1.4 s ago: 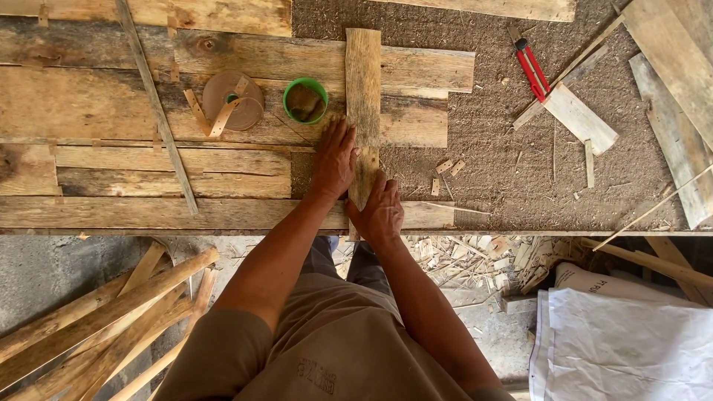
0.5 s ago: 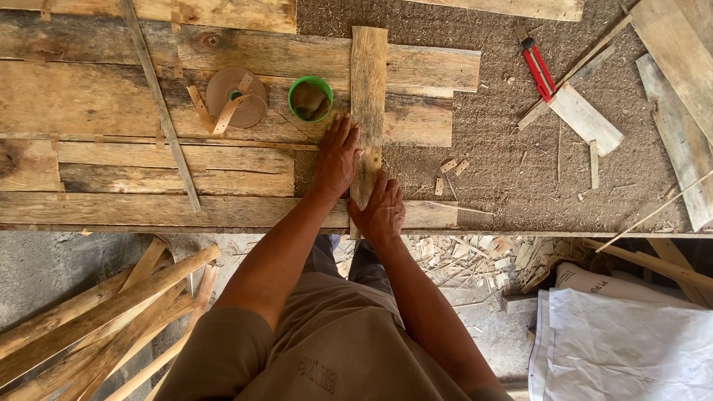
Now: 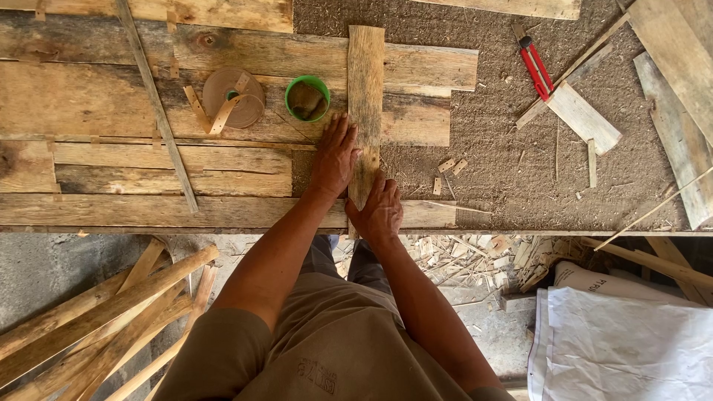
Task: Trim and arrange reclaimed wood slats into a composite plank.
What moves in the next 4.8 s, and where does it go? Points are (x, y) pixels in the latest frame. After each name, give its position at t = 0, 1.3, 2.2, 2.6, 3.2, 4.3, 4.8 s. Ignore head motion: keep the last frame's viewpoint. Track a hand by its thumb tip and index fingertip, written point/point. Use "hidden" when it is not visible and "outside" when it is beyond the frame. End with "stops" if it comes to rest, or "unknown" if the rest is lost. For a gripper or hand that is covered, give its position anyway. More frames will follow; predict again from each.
red utility knife: (536, 67) (536, 67) (536, 64) (425, 156) (397, 170) (398, 168) (401, 125)
left hand: (359, 148)/(354, 120) (368, 119)/(362, 115) (360, 132)/(372, 112) (367, 153)/(378, 113) (370, 154)/(380, 113) (369, 157)/(379, 111) (363, 143)/(378, 106)
right hand: (348, 205)/(383, 171) (458, 131)/(478, 116) (533, 99)/(540, 85) (393, 183)/(404, 162) (354, 203)/(389, 170) (354, 202)/(390, 169) (403, 165)/(401, 126)

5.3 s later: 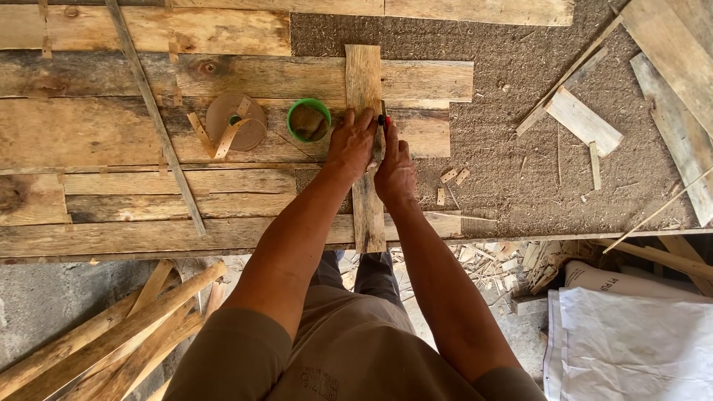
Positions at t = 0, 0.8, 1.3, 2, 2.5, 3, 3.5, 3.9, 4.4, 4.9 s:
red utility knife: (385, 124) (388, 126) (394, 176) (397, 175) (397, 175) (399, 174) (390, 127) (388, 123) (389, 131) (387, 156)
left hand: (353, 154)/(373, 116) (369, 168)/(375, 117) (367, 160)/(380, 115) (369, 162)/(380, 115) (372, 163)/(381, 115) (370, 163)/(380, 116) (376, 169)/(378, 116) (375, 168)/(380, 114) (374, 165)/(378, 116) (368, 137)/(377, 116)
right hand: (392, 169)/(396, 123) (390, 169)/(388, 125) (351, 208)/(389, 175) (350, 209)/(385, 176) (351, 208)/(388, 177) (356, 206)/(390, 176) (396, 173)/(400, 126) (392, 167)/(398, 120) (396, 173)/(396, 126) (403, 199)/(396, 154)

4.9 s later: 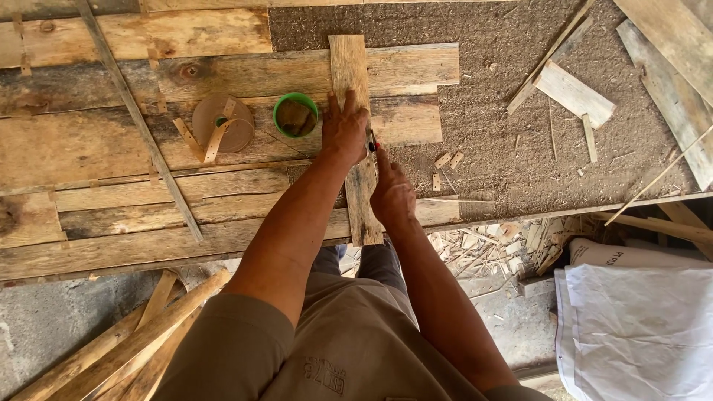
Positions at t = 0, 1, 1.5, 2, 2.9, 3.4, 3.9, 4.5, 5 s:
red utility knife: (374, 148) (382, 126) (377, 111) (376, 111) (375, 134) (376, 163) (388, 161) (379, 119) (377, 111)
left hand: (355, 131)/(363, 110) (359, 155)/(364, 108) (363, 156)/(364, 108) (360, 153)/(365, 107) (355, 154)/(364, 113) (359, 157)/(363, 107) stops
right hand: (394, 191)/(384, 146) (391, 153)/(391, 124) (387, 146)/(385, 105) (386, 142)/(386, 106) (392, 166)/(382, 133) (392, 190)/(386, 161) (398, 181)/(391, 156) (387, 146)/(387, 112) (390, 139)/(382, 105)

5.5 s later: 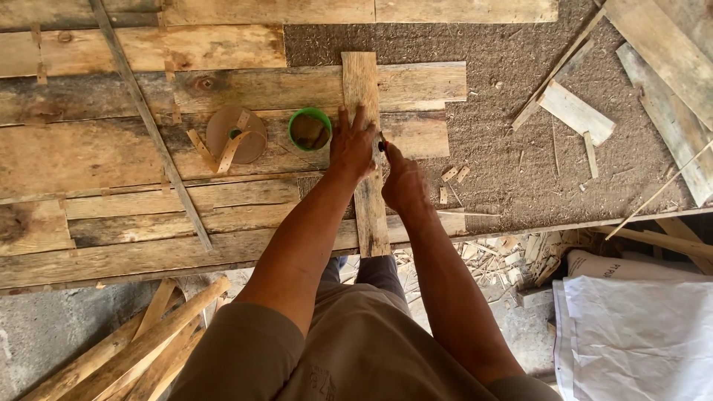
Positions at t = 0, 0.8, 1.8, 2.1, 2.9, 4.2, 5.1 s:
red utility knife: (383, 147) (397, 172) (384, 122) (385, 141) (417, 185) (519, 181) (519, 181)
short rectangular wood offcut: (416, 134) (416, 134) (416, 134) (416, 134) (416, 134) (412, 132) (567, 111)
right hand: (400, 173)/(390, 144) (406, 188)/(400, 167) (396, 156)/(393, 118) (400, 171)/(392, 141) (429, 209)/(417, 179) (444, 141)/(445, 140) (526, 131)/(521, 129)

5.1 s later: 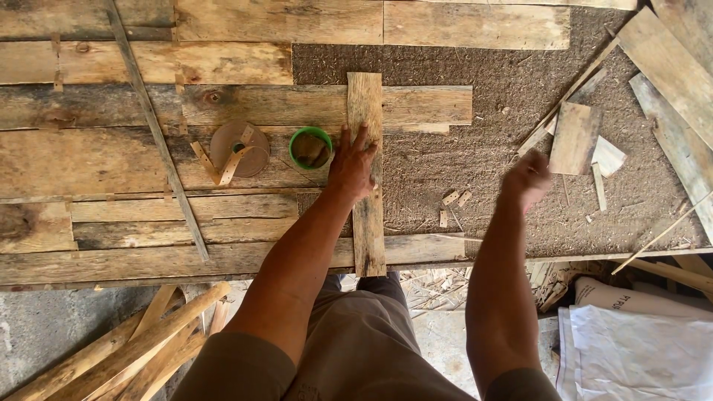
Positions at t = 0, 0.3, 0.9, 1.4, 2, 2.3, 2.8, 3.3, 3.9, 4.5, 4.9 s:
narrow wooden guide slat: (368, 174) (368, 173) (369, 175) (369, 174) (369, 172) (369, 171) (369, 171) (369, 171) (367, 167) (366, 170) (372, 158)
red utility knife: (522, 205) (522, 205) (522, 205) (522, 205) (537, 196) (533, 191) (388, 145) (384, 143) (384, 182) (394, 227) (405, 221)
short thin wood strip: (418, 129) (417, 128) (415, 127) (434, 156) (546, 115) stops
left hand: (374, 189)/(375, 141) (372, 186)/(375, 141) (369, 186)/(374, 140) (372, 192)/(376, 141) (374, 189)/(378, 138) (375, 188)/(377, 138) (374, 185)/(377, 138) (369, 184)/(378, 138) (375, 184)/(377, 139) (375, 186)/(376, 134) (383, 207)/(384, 178)
right hand: (534, 154)/(528, 152) (446, 138)/(445, 135) (450, 122)/(451, 123) (464, 170)/(461, 170) (521, 204)/(536, 208) (528, 197)/(527, 199) (397, 159)/(392, 139) (396, 172)/(391, 139) (397, 211)/(392, 180) (355, 257)/(389, 226) (358, 257)/(396, 224)

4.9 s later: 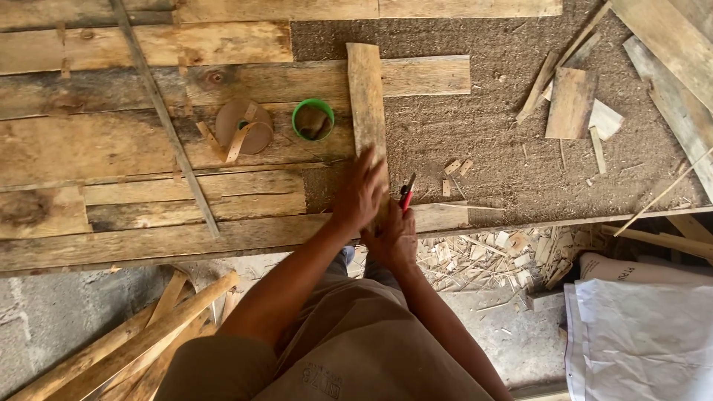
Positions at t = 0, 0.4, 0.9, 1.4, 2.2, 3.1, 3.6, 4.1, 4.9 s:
narrow wooden guide slat: (370, 143) (459, 134) (566, 108) (590, 100) (596, 98) stops
red utility knife: (405, 198) (487, 204) (598, 163) (604, 150) (612, 171) stops
wide pale wood slat: (668, 53) (668, 53) (668, 53) (668, 53) (668, 53) outside outside (545, 120) (328, 76)
left hand: (383, 185)/(382, 155) (356, 248)/(348, 219) (412, 235)/(396, 194) (454, 173)/(430, 139) (467, 164)/(430, 140) (472, 170)/(426, 145) (454, 181)/(425, 162) (446, 164)/(442, 156) (260, 186)/(263, 175)
right hand: (361, 234)/(396, 202) (430, 225)/(466, 201) (534, 192)/(574, 163) (553, 185)/(578, 152) (678, 90)/(683, 45) unknown

